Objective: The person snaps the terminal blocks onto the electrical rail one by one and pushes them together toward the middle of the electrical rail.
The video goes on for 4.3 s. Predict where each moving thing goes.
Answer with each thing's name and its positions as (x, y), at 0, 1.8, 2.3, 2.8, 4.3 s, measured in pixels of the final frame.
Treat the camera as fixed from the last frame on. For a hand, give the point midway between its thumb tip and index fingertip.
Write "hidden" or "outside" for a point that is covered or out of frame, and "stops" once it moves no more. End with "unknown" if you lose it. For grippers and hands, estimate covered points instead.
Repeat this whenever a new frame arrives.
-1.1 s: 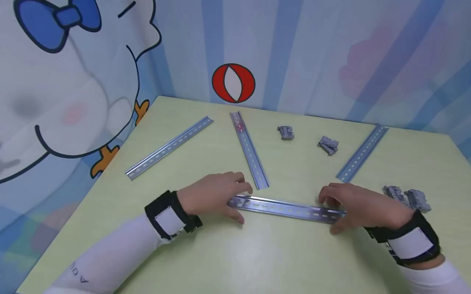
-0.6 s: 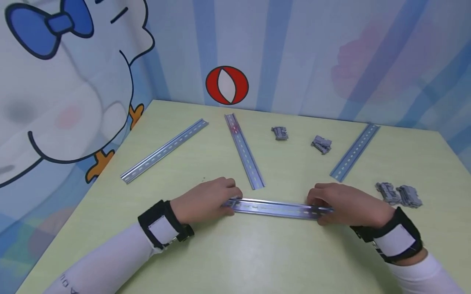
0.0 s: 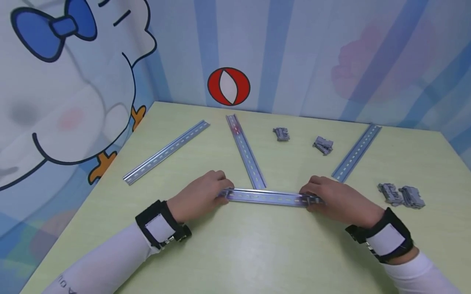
silver slotted metal rail: (269, 198) (271, 185) stops
gray terminal block: (408, 195) (408, 195) (407, 193) hidden (328, 190)

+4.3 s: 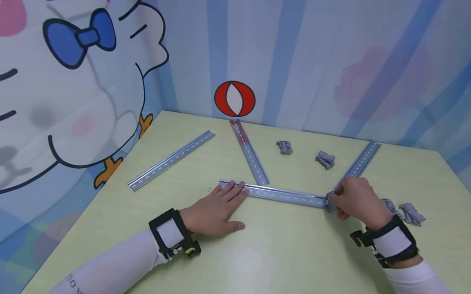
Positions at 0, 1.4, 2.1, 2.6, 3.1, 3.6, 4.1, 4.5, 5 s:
gray terminal block: (332, 201) (331, 204) (328, 202) (317, 199) (308, 197) (297, 195) (284, 193) (278, 192) (277, 191)
right hand: (324, 197) (321, 198) (319, 195) (309, 193) (302, 191) (292, 190) (279, 188) (273, 187) (272, 186)

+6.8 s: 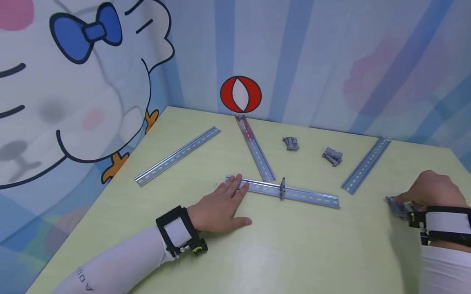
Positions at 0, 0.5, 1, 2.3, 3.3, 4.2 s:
gray terminal block: hidden (397, 201) (399, 201) (355, 196) (337, 199) (337, 199)
right hand: (391, 199) (385, 200) (389, 197) (342, 191) (329, 192) (328, 194)

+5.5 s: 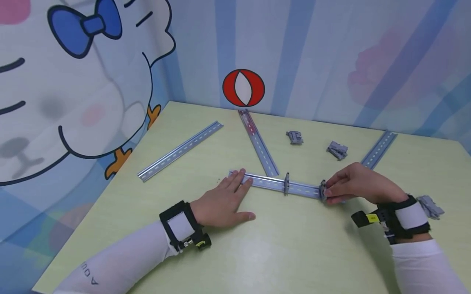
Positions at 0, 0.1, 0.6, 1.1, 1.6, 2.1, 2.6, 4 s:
gray terminal block: (323, 190) (322, 191) (314, 189) (300, 185) (292, 184) stops
right hand: (317, 186) (317, 187) (310, 185) (296, 183) (289, 182) (284, 181) (291, 177) unknown

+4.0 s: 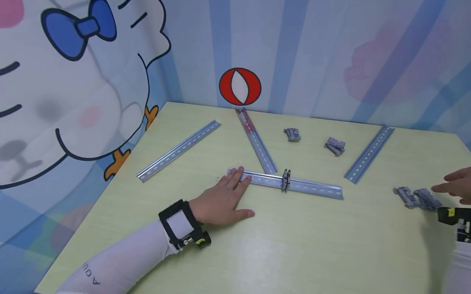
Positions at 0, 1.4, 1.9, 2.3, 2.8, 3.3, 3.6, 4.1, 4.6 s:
gray terminal block: (425, 197) hidden hidden hidden (395, 178) (372, 181) (357, 187) (344, 192) (342, 190)

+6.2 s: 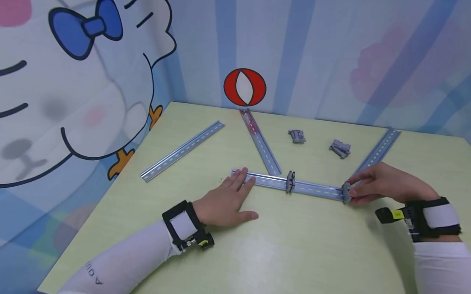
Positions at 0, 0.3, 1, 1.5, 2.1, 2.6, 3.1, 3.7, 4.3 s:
gray terminal block: (346, 193) (347, 192) (342, 191) (328, 189) (319, 189) (309, 187) (298, 184) (293, 183) (292, 183)
right hand: (339, 185) (341, 184) (336, 184) (324, 182) (316, 181) (305, 179) (296, 177) (291, 176) (289, 177)

